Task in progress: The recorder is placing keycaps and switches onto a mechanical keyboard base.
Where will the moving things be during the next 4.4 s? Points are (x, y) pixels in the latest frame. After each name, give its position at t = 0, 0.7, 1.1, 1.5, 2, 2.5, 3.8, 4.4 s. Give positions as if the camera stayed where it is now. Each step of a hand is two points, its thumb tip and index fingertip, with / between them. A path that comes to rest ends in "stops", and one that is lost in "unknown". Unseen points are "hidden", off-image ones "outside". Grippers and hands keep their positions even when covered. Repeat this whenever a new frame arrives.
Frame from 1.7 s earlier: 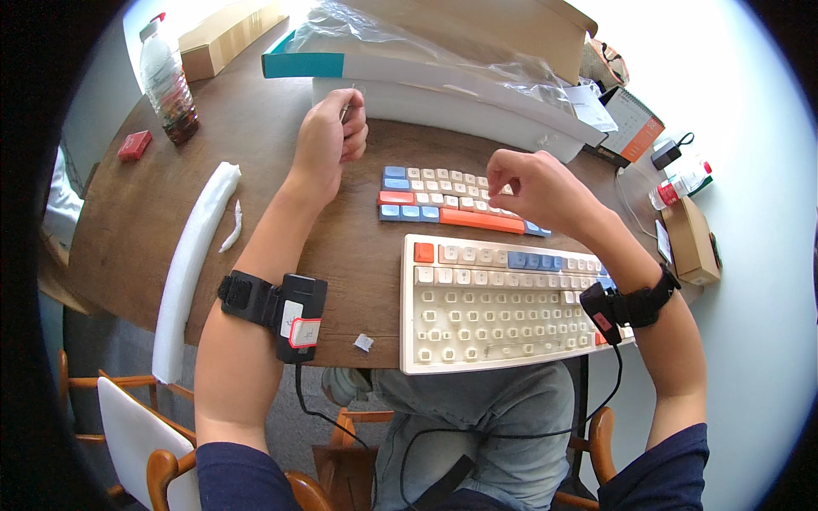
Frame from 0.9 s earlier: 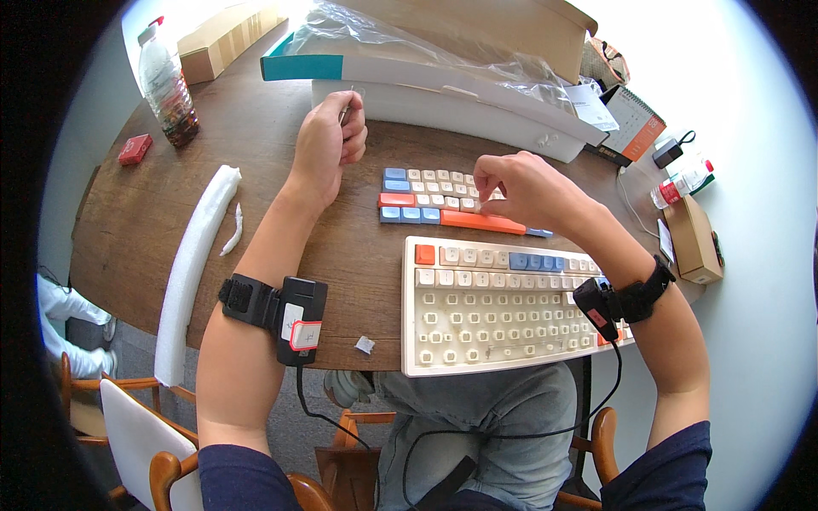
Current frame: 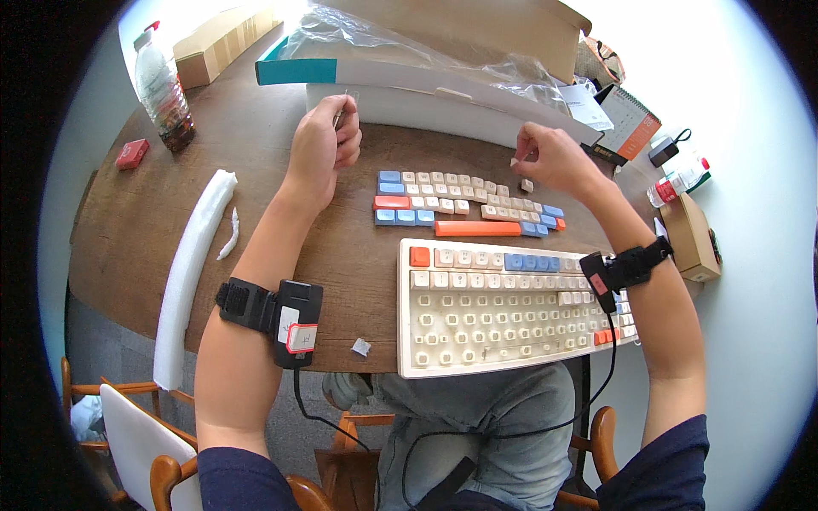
cream keycap: (527, 185) (527, 185) (480, 204) stops
thin metal keycap puller: (339, 116) (340, 117) (337, 117) (341, 116) (340, 117) (339, 117) (342, 189) (342, 193)
left hand: (343, 95)/(351, 110) (345, 95)/(352, 109) (344, 94)/(351, 110) (345, 94)/(355, 110) (344, 93)/(352, 109) (344, 94)/(354, 110) (369, 141)/(366, 157) (373, 142)/(370, 158)
right hand: (517, 164)/(526, 150) (534, 191)/(539, 175) (491, 209)/(495, 188) (488, 211)/(489, 189) (490, 231)/(489, 208) (487, 233)/(485, 207) (511, 210)/(515, 165) (489, 197)/(496, 178)

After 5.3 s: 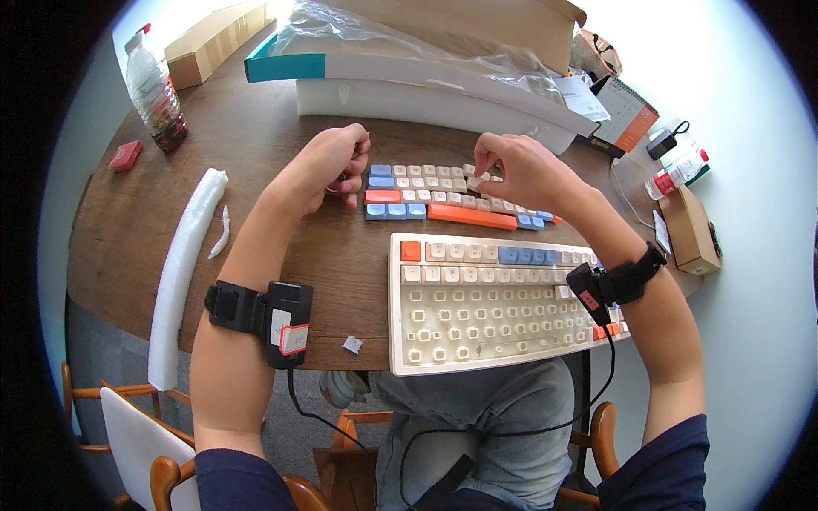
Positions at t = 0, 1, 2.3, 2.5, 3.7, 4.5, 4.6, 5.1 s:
cream keycap: (504, 163) (504, 163) (493, 164) (479, 183) stops
cream keycap: (474, 183) (528, 179) hidden hidden hidden hidden hidden hidden
right hand: (485, 185)/(488, 167) (534, 178)/(539, 164) (501, 173)/(500, 157) (486, 192)/(483, 176) (494, 216)/(494, 203) (494, 222)/(490, 201) (497, 187)/(497, 176) (486, 186)/(480, 179)

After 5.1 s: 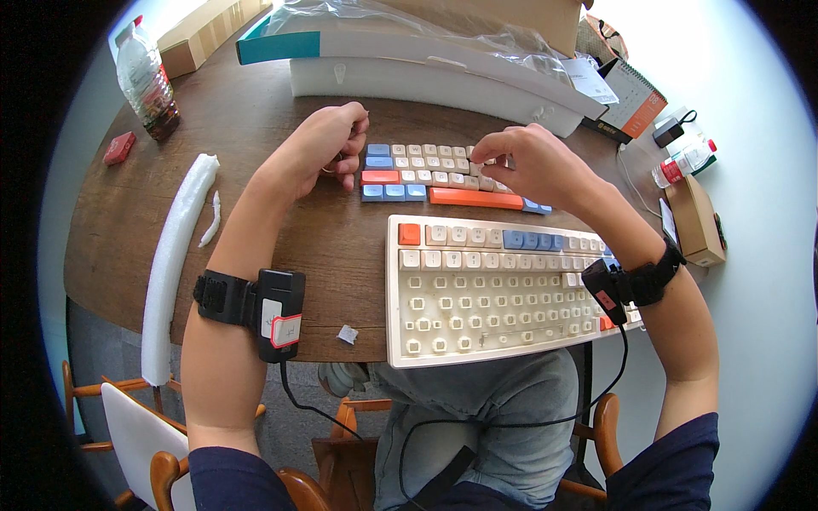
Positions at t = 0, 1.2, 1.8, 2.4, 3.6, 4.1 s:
white instruction booklet: (589, 80) (589, 80) (589, 80) (581, 80) (701, 446) (605, 470)
left hand: (365, 113)/(357, 134) (364, 113)/(357, 132) (365, 113)/(358, 132) (359, 118)/(353, 136) (619, 431)/(606, 395) (548, 420)/(521, 408)
right hand: (487, 167)/(482, 160) (484, 168)/(482, 163) (507, 142)/(495, 132) (599, 96)/(599, 92) (662, 409)/(638, 407) (604, 442)/(552, 396)

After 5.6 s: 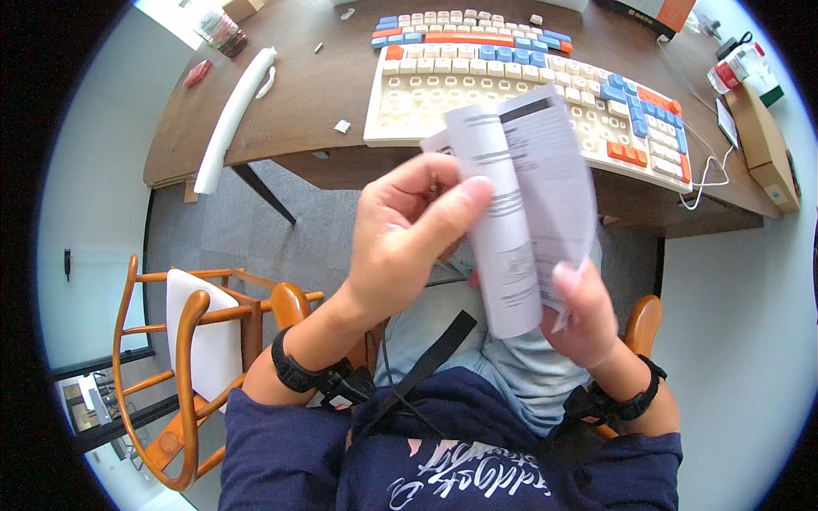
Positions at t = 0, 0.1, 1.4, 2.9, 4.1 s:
white instruction booklet: (518, 204) (525, 206) (464, 184) (518, 203) (486, 135)
left hand: (476, 204)/(482, 200) (456, 186)/(468, 182) (294, 142)/(334, 122) (470, 191)/(477, 163) (358, 131)/(396, 117)
right hand: (519, 302)/(524, 195) (539, 294)/(545, 210) (587, 191)/(556, 179) (545, 235)/(545, 218) (546, 222)/(510, 213)

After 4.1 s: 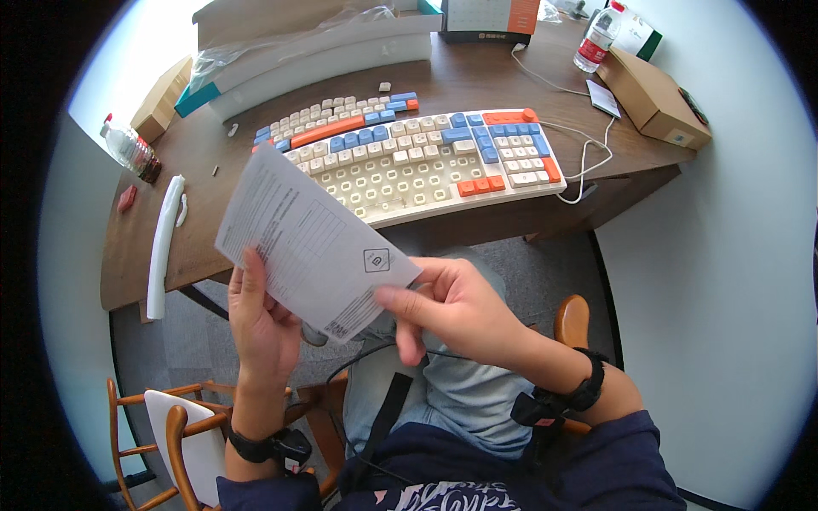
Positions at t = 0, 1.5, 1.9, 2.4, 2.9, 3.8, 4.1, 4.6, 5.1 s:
white instruction booklet: (313, 243) (284, 332) (301, 283) (311, 221) (333, 234) (392, 220) (541, 26) outside (380, 22)
left hand: (245, 256)/(273, 234) (204, 257)/(224, 242) (203, 286)/(242, 235) (257, 253)/(282, 238) (261, 260)/(295, 240) (193, 208)/(217, 214) (207, 204)/(219, 212) (218, 210)/(229, 219) (216, 215)/(226, 224)
right hand: (387, 289)/(366, 289) (398, 389)/(339, 344) (387, 429)/(334, 307) (391, 321)/(389, 223) (384, 333)/(365, 324) (426, 273)/(409, 282) (577, 42)/(570, 66) outside outside

